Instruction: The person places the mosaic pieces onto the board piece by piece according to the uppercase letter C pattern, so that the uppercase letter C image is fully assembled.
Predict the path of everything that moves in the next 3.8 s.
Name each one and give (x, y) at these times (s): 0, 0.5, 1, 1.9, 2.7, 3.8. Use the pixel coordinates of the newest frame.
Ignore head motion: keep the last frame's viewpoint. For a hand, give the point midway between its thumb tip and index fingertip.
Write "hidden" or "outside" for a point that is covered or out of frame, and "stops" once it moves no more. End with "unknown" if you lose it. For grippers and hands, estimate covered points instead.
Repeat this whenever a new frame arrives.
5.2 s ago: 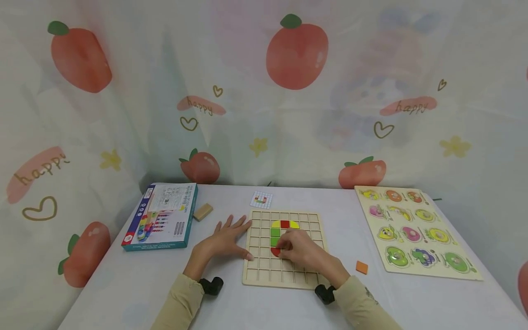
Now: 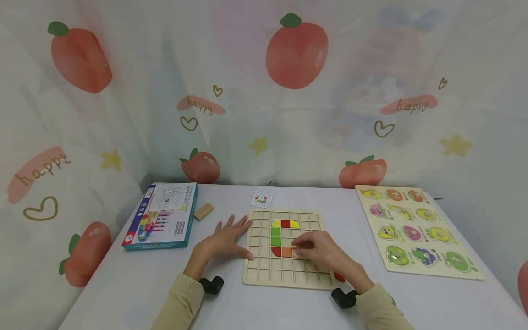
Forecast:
red quarter-circle mosaic piece: (339, 277) (339, 277) (339, 275) (337, 269) (309, 251) (297, 253)
right hand: (303, 248) (326, 255) (345, 266) (346, 268) (317, 248) (311, 238)

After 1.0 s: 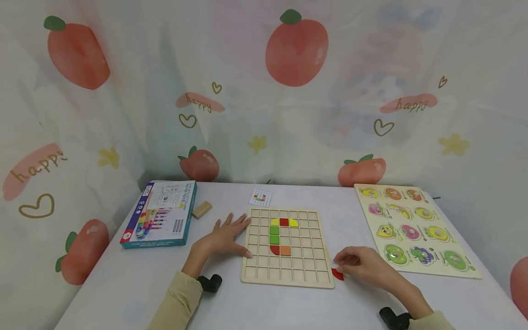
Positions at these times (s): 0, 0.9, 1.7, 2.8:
red quarter-circle mosaic piece: (337, 273) (336, 267) (308, 250) (295, 251)
right hand: (344, 264) (344, 267) (316, 246) (310, 237)

